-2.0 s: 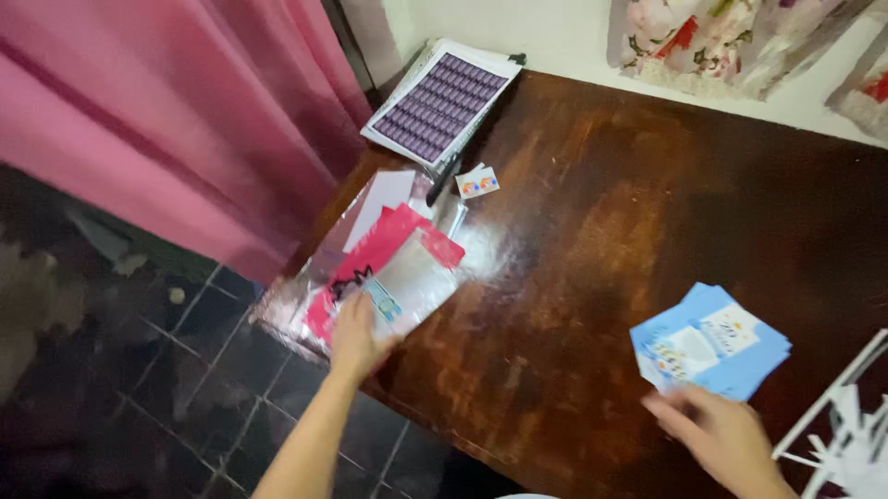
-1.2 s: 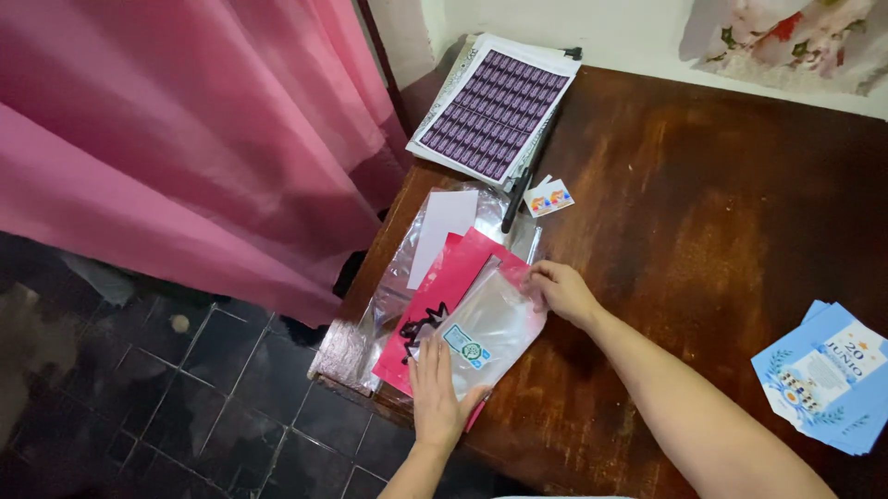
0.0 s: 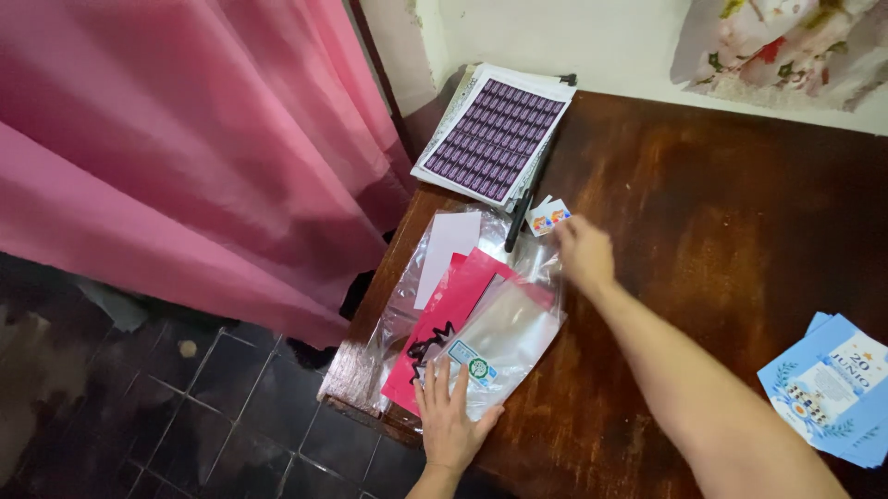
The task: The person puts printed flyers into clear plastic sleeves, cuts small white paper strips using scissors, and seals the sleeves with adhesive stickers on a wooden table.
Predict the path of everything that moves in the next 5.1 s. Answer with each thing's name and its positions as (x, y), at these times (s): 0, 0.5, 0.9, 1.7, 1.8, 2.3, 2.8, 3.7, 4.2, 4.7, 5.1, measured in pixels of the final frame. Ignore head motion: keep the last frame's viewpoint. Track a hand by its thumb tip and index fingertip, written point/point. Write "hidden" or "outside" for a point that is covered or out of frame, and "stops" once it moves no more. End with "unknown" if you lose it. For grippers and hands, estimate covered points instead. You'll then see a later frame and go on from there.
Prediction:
clear plastic sleeve: (524, 294) (654, 280) (853, 430) outside outside outside outside outside (828, 482) (791, 459) (766, 444)
left hand: (500, 409)/(461, 364) (625, 402)/(590, 333) (845, 468)/(827, 452) (650, 483)/(654, 472) (635, 464)/(635, 456) outside/(799, 441) (775, 460)/(760, 449) outside/(866, 487) outside outside outside
right hand: (558, 225)/(559, 232) (713, 246)/(729, 222) outside outside outside outside outside outside unknown

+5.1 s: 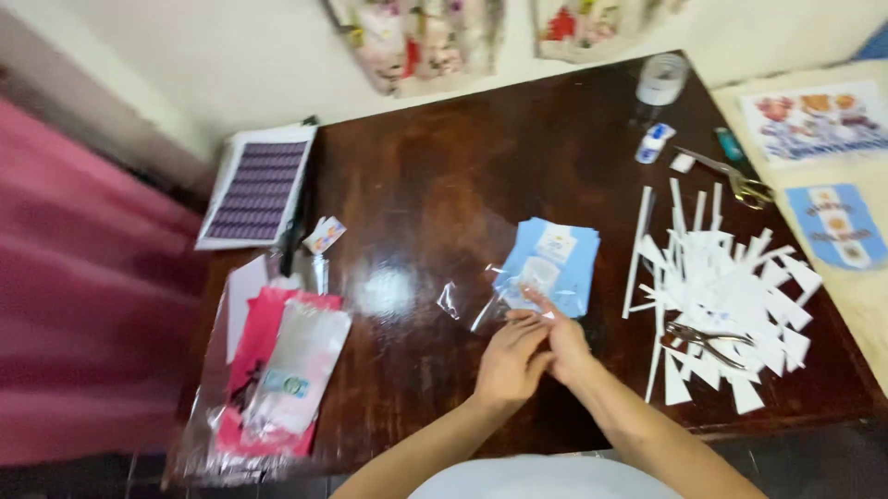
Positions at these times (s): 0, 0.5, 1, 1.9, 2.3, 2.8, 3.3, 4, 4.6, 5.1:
clear plastic sleeve: (479, 298) (477, 290) (518, 307) (516, 302) (514, 290) (514, 274) (448, 282) (428, 284) stops
stack of blue printed flyers: (548, 266) (548, 266) (548, 266) (548, 266) (548, 266) (548, 266) (548, 266) (545, 246) stops
left hand: (549, 351)/(546, 321) (528, 340)/(537, 332) (555, 365)/(562, 358) (534, 363)/(547, 384) (548, 385)/(559, 402) (463, 300)/(475, 286) (400, 283)/(404, 280) (556, 347)/(543, 297) stops
right hand: (543, 297)/(522, 288) (529, 306)/(508, 295) (552, 282)/(530, 274) (538, 279)/(525, 271) (537, 265)/(518, 244) (542, 212)/(476, 210) (525, 255)/(496, 258) (536, 242)/(556, 209) (560, 249)/(563, 228) (569, 255)/(573, 238)

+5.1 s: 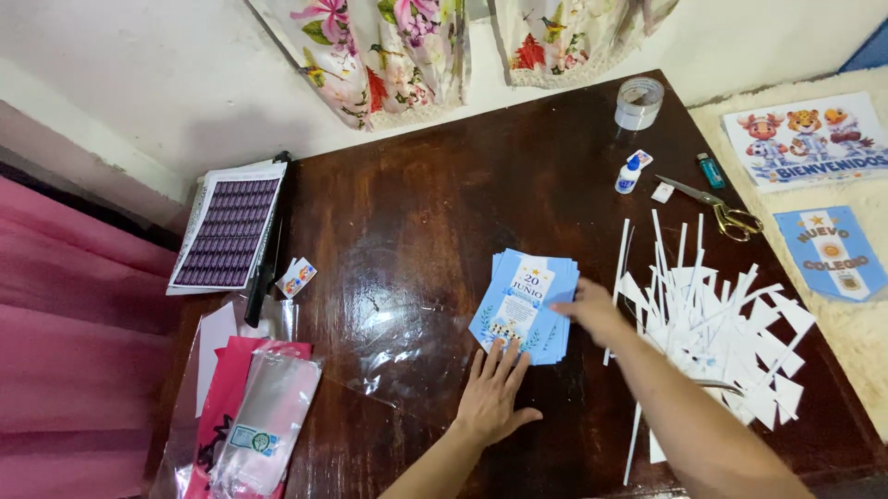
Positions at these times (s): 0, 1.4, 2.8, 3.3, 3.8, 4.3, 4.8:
clear plastic sleeve: (391, 358) (391, 358) (405, 347) (409, 351) (399, 341) (396, 385) (378, 393)
stack of blue printed flyers: (526, 306) (548, 355) (537, 407) (497, 398) (478, 377) (478, 362) (464, 382)
left hand: (540, 418)/(526, 354) (519, 351)/(517, 341) (455, 384)/(449, 376) (442, 384)/(439, 381) (438, 379)/(434, 377) (433, 393)/(429, 382) (442, 392)/(425, 376)
right hand: (552, 304)/(557, 282) (576, 379)/(585, 369) (554, 406)/(551, 395) (515, 397)/(512, 385) (499, 378)/(494, 367) (500, 369)/(499, 355) (483, 390)/(478, 374)

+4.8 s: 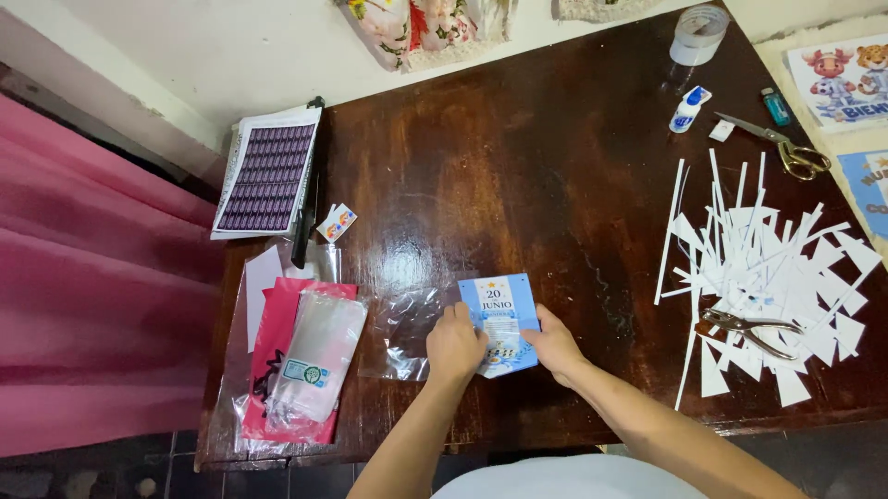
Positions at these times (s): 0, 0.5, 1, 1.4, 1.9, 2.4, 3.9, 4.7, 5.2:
clear plastic sleeve: (419, 330) (446, 316) (493, 282) (513, 281) (514, 334) (545, 309) (531, 266) (489, 296) (520, 261)
stack of blue printed flyers: (501, 323) (511, 324) (555, 319) (560, 316) (553, 321) (565, 292) (529, 268) (490, 284) (515, 258)
left hand: (480, 331)/(464, 316) (508, 322)/(503, 320) (512, 337)/(507, 326) (515, 345)/(513, 338) (530, 292)/(532, 242) (544, 273)/(537, 259) (568, 353)/(566, 364) (599, 273)/(590, 262) (654, 336)/(646, 324)
right hand: (520, 330)/(515, 316) (528, 333)/(523, 315) (569, 334)/(569, 312) (584, 329)/(593, 317) (576, 325)/(576, 311) (592, 284)/(612, 277) (565, 293)/(574, 306) (544, 310)/(547, 316) (562, 311)/(561, 289)

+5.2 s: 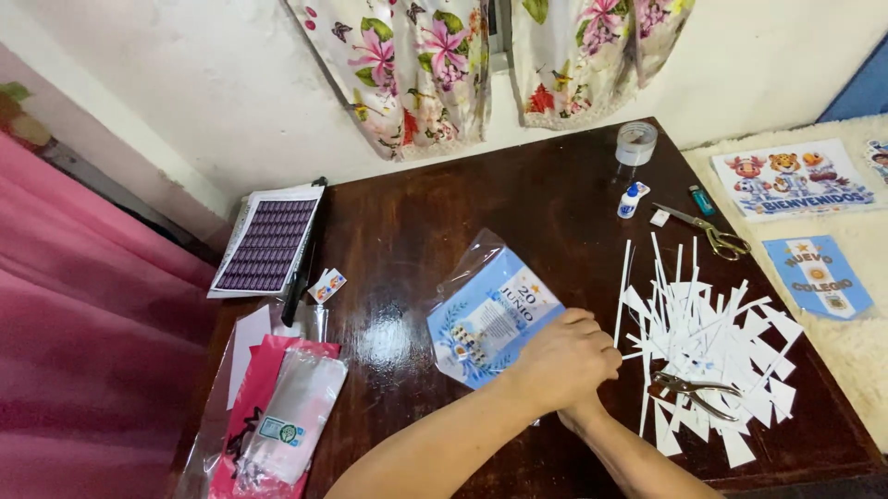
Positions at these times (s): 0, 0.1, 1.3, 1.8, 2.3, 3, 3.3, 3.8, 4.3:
clear plastic sleeve: (497, 316) (506, 323) (537, 328) (518, 367) (504, 358) (478, 329) (466, 313) (483, 307) (496, 311)
stack of blue printed flyers: (494, 316) (496, 318) (528, 292) (491, 354) (476, 343) (442, 359) (450, 348) (481, 334) (493, 315)
left hand: (611, 382)/(604, 372) (613, 401)/(607, 393) (506, 418)/(509, 402) (514, 309)/(517, 265) (595, 386)/(602, 360) (417, 321)/(423, 316) (409, 323)/(413, 315) (427, 312)/(431, 306) (439, 329)/(441, 326)
right hand: (537, 367)/(536, 347) (518, 366)/(536, 349) (544, 331)/(537, 330) (523, 367)/(519, 367) (537, 374)/(534, 345) (588, 326)/(589, 314) (532, 341)/(531, 309) (539, 305)/(534, 312) (545, 322)/(544, 325)

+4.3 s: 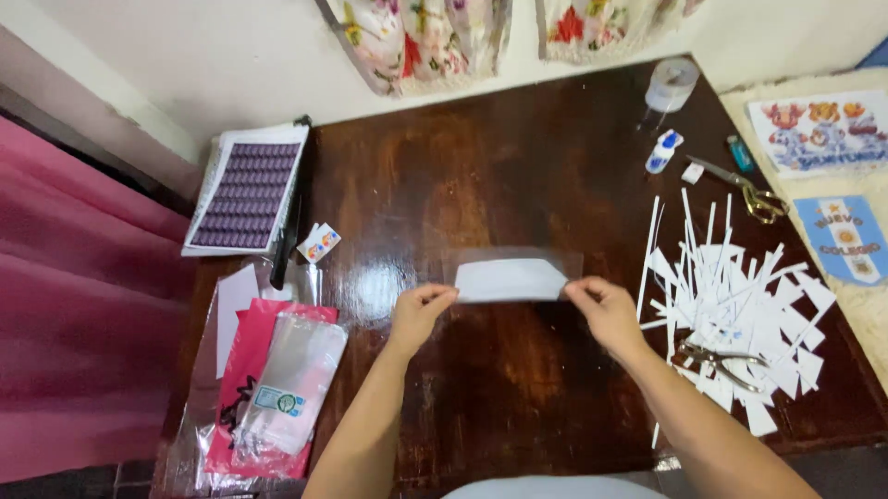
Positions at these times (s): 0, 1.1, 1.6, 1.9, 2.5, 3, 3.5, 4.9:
clear plastic sleeve: (513, 276) (497, 318) (501, 312) stops
stack of blue printed flyers: (511, 280) (495, 318) (502, 311) stops
small white square sticker: (692, 173) (692, 173) (692, 173) (696, 173) (724, 185) (758, 183) (745, 184) (736, 205)
small white square sticker: hidden hidden hidden hidden (709, 191) (706, 189) (691, 171) (724, 163)
left hand: (451, 295)/(453, 291) (447, 329)/(433, 333) unknown
right hand: (568, 288)/(565, 290) (581, 309)/(594, 311) (701, 183)/(692, 168) (702, 172)/(683, 168) (722, 198)/(718, 183) (747, 189)/(743, 182) (735, 191)/(730, 187) (722, 225)/(716, 222)

